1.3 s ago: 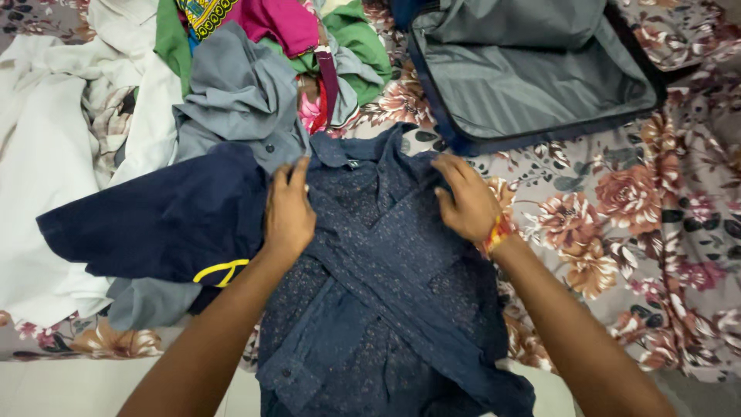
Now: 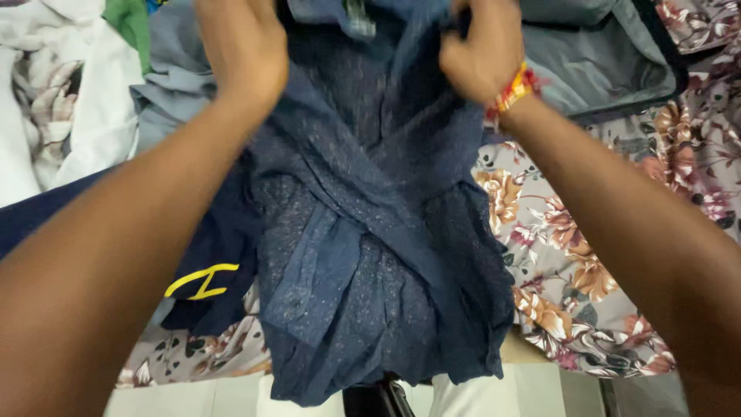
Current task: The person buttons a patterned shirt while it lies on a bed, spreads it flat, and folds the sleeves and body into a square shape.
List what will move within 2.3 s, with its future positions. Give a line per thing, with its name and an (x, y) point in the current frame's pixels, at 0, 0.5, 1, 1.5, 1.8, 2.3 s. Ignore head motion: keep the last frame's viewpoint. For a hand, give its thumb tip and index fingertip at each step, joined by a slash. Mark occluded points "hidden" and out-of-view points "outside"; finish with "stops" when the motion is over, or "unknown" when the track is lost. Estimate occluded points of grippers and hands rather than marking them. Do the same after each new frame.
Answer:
dark blue speckled shirt: (376, 208) (382, 287) (382, 297) (378, 312) (396, 326) (403, 316)
right hand: (453, 26)/(456, 16) (486, 313)/(479, 300) (467, 351)/(429, 336) (496, 381)/(467, 367) outside/(640, 412) (537, 290)/(531, 276)

